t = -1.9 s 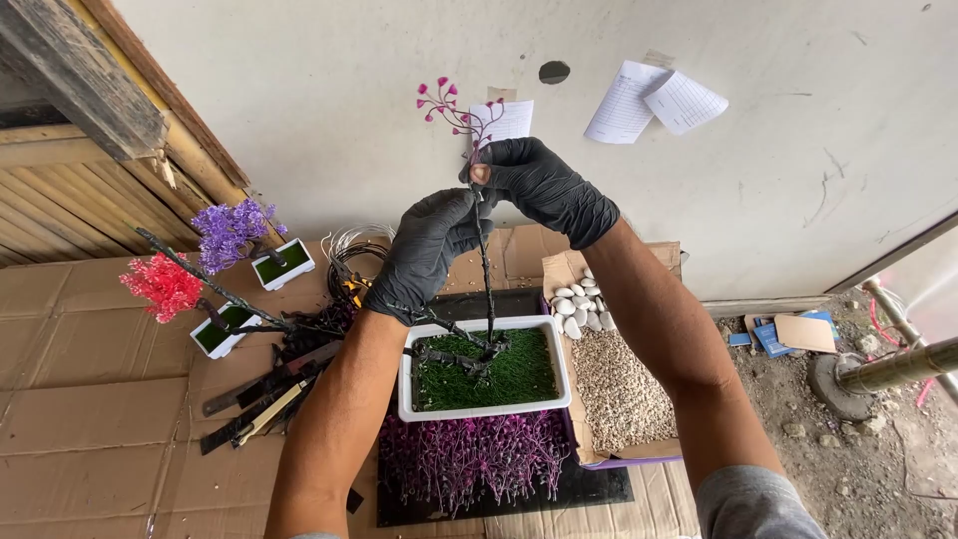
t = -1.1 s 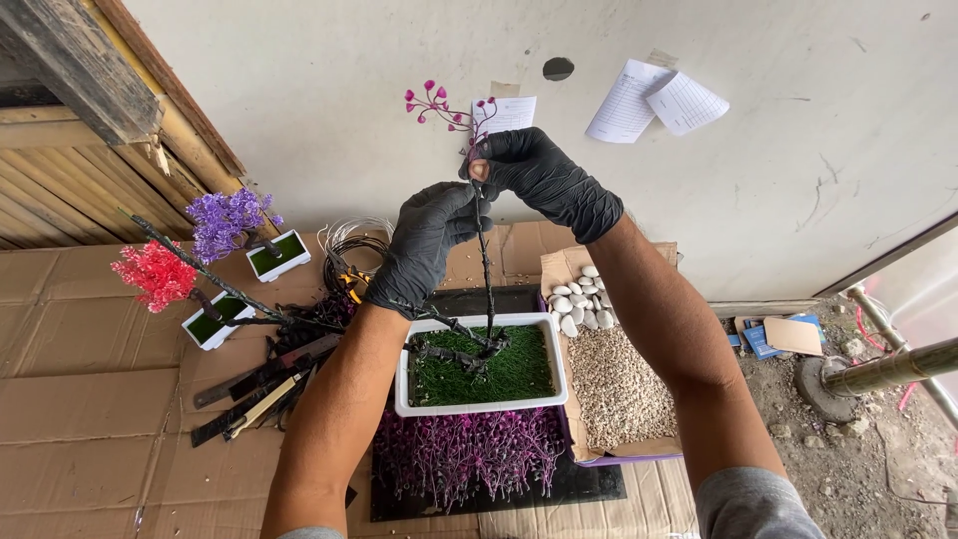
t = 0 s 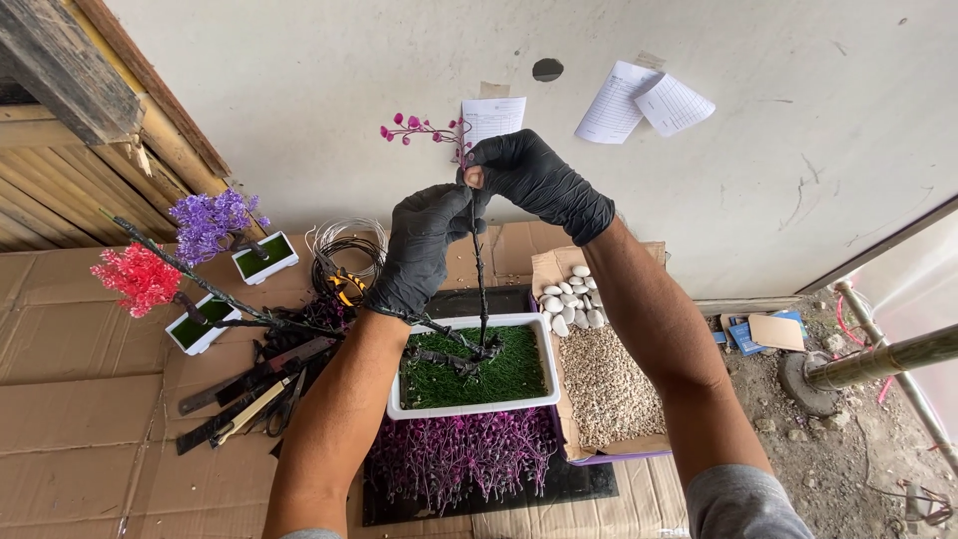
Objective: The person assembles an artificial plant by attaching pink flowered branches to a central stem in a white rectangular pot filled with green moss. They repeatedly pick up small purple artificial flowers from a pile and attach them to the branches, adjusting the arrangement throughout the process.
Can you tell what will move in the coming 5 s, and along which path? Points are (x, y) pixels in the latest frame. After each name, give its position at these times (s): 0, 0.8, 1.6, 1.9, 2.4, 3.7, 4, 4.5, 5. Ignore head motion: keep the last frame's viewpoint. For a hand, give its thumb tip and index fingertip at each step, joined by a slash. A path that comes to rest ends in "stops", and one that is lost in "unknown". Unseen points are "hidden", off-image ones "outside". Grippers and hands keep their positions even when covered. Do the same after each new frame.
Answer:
pink-purple flower sprig: (434, 132) (427, 136) (467, 133) (453, 138) (430, 138) (426, 143) (425, 143) (428, 141) hidden
left hand: (467, 188)/(473, 187) (465, 188)/(465, 186) (480, 202)/(475, 194) (479, 203)/(474, 194) (481, 205)/(471, 190) (478, 209)/(459, 192) (478, 210)/(463, 191) (385, 221)/(391, 197) (343, 493)/(349, 489)
right hand: (457, 180)/(455, 165) (459, 179)/(459, 164) (459, 178)/(459, 164) (458, 178)/(455, 165) (457, 184)/(468, 180) (460, 184)/(463, 182) (455, 185)/(462, 179) (525, 267)/(528, 257) (537, 478)/(533, 462)

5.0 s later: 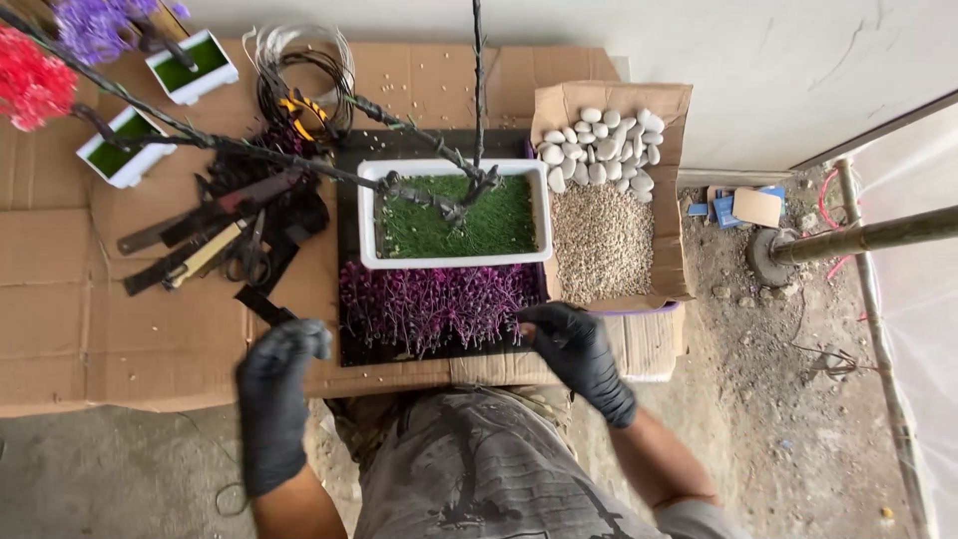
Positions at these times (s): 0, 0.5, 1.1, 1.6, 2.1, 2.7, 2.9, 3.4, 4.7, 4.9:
left hand: (314, 334)/(320, 331) (440, 343)/(429, 320) (370, 261)/(361, 244) (369, 256)/(356, 238) (367, 261)/(354, 242) (376, 248)/(359, 235) (378, 249)/(363, 235) (360, 305)/(357, 285) (401, 347)/(408, 347) (405, 348)/(410, 349)
right hand: (521, 327)/(518, 312) (513, 344)/(526, 341) (542, 253)/(541, 236) (536, 237)/(540, 228) (535, 238)/(541, 232) (537, 241)/(539, 242) (539, 242)/(540, 241) (545, 365)/(547, 359) (472, 378)/(471, 375) (460, 361)/(459, 352)

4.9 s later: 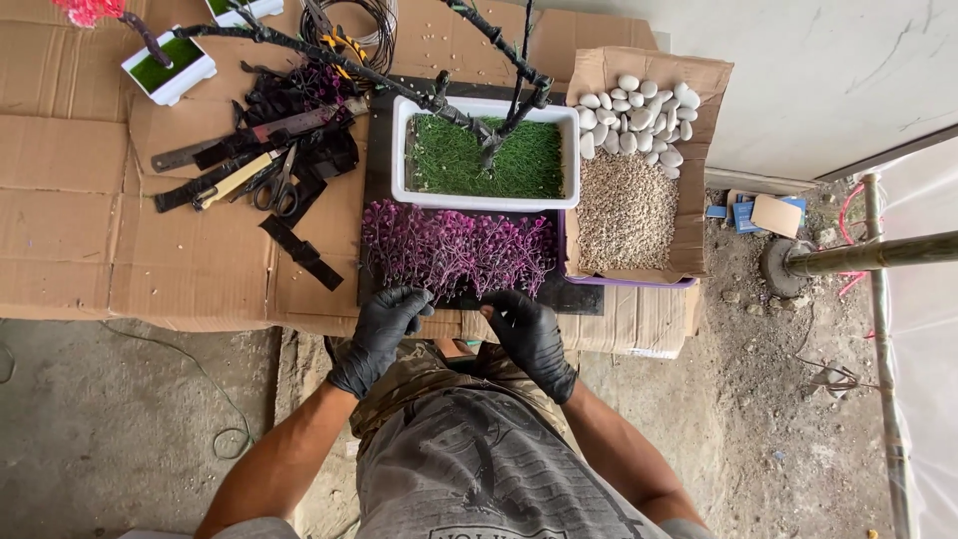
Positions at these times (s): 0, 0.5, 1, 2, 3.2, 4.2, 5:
pink-purple flower sprig: (428, 260) (422, 259) (420, 279) (477, 245) (507, 245) (520, 283) (679, 156)
left hand: (424, 292)/(428, 295) (434, 292)/(433, 290) (393, 328)/(406, 331) (463, 295)/(465, 281) (487, 292)/(488, 280) (390, 149)/(391, 130) outside
right hand: (480, 306)/(480, 296) (451, 244)/(435, 224) (524, 256)/(516, 239) (467, 265)/(470, 275) (489, 283)/(489, 280) (504, 319)/(506, 323) (596, 188)/(590, 193)

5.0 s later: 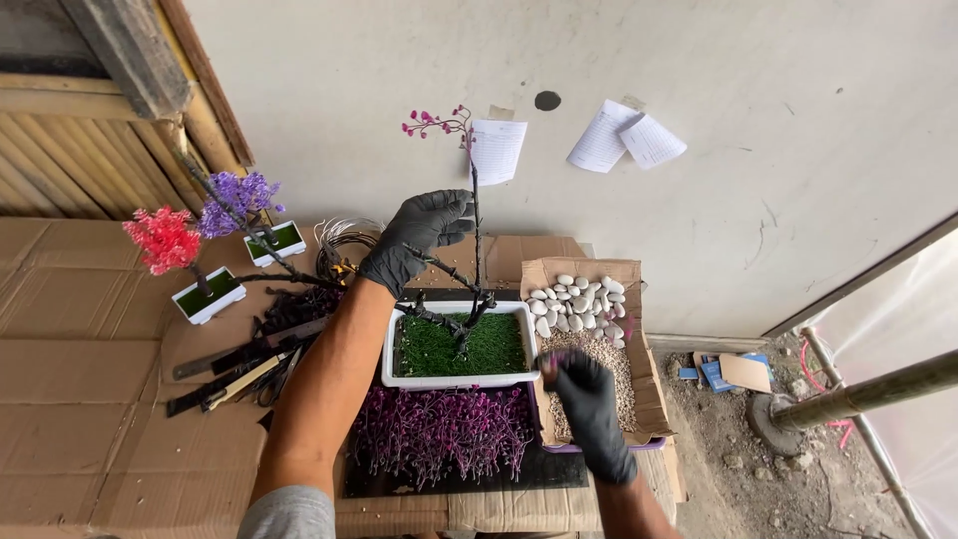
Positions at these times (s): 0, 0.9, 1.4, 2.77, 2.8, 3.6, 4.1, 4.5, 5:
pink-purple flower sprig: (599, 337) (521, 154) (511, 149) (514, 154) (510, 153) hidden hidden hidden hidden
left hand: (462, 202)/(471, 197) (480, 204)/(480, 204) (484, 206)/(480, 204) (481, 207)/(479, 202) (480, 208)/(478, 202) (370, 416)/(367, 394) (352, 453)/(343, 447) (377, 448)/(372, 440) (470, 493)/(469, 469)
right hand: (543, 366)/(541, 370) (480, 191)/(485, 192) (478, 192)/(481, 193) (478, 204)/(486, 196) (478, 205)/(486, 195) (505, 468)/(505, 463) (455, 514)/(453, 503) (495, 496)/(497, 488) (516, 456)/(521, 454)

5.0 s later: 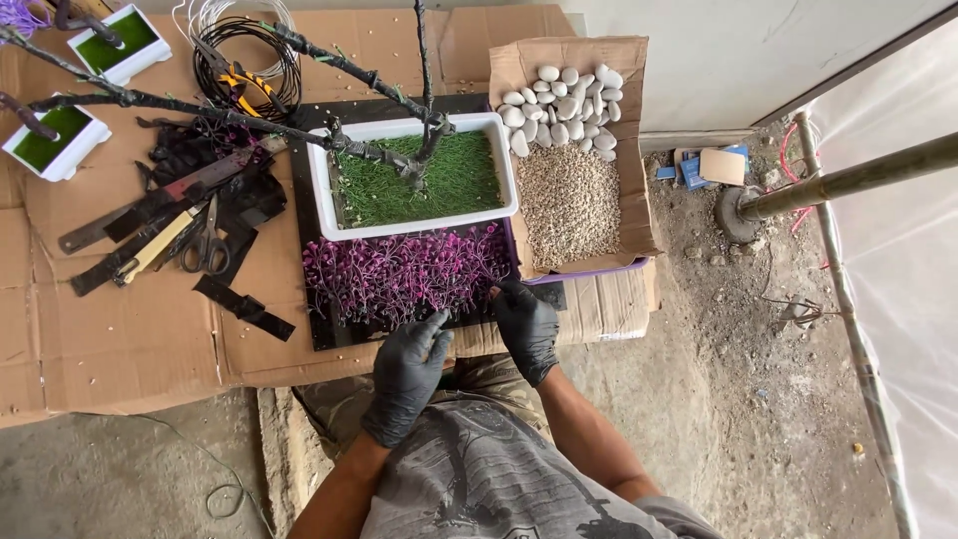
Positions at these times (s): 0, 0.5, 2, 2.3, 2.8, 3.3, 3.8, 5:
pink-purple flower sprig: hidden hidden (401, 272) (393, 266) (361, 267) (358, 271) (366, 274) (323, 199)
left hand: (450, 333)/(446, 312) (445, 330)/(442, 310) (412, 304)/(400, 293) (402, 305)/(392, 294) (397, 301)/(393, 295) (394, 296)/(386, 291) (392, 307)/(391, 296) (401, 258)/(400, 251)
right hand: (495, 289)/(500, 285) (482, 288)/(490, 288) (430, 274)/(439, 277) (468, 257)/(463, 247) (418, 319)/(418, 312) (398, 321)/(403, 315) (402, 318)/(407, 322) (402, 268)/(400, 262)

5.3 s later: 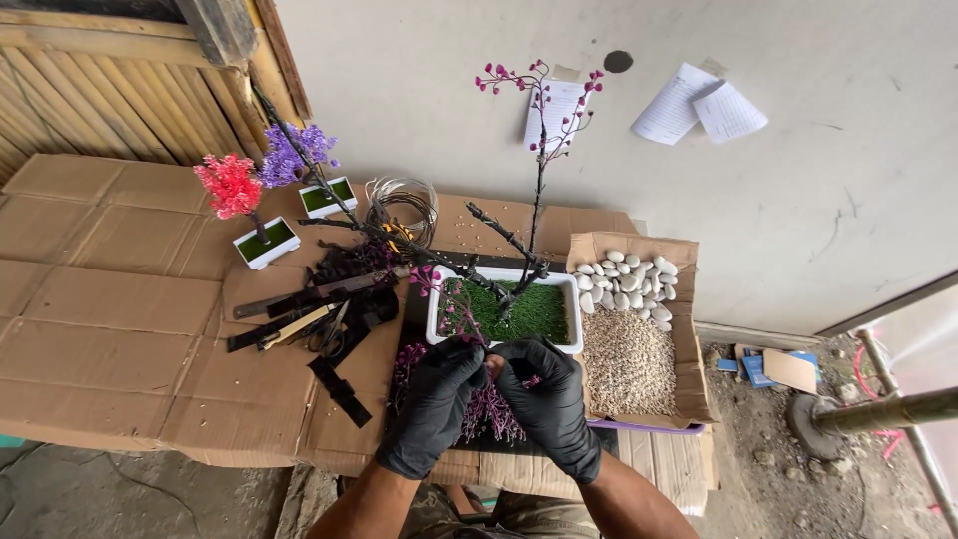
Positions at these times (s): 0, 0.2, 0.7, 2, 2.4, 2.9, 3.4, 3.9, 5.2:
pink-purple flower sprig: (446, 301) (436, 319) (418, 353) (491, 130) (500, 135) (492, 133) (493, 130) (492, 131) (523, 125)
left hand: (476, 358)/(476, 342) (476, 362)/(481, 354) (470, 370)/(463, 360) (531, 153)/(525, 150) (536, 150)/(537, 150) (524, 146)/(539, 150) (524, 147)/(537, 154) (524, 147)/(534, 156) (537, 146)/(542, 144)
right hand: (492, 359)/(493, 359) (490, 359)/(497, 366) (493, 386)/(498, 371) (535, 181)/(547, 172) (535, 180)/(543, 178) stops

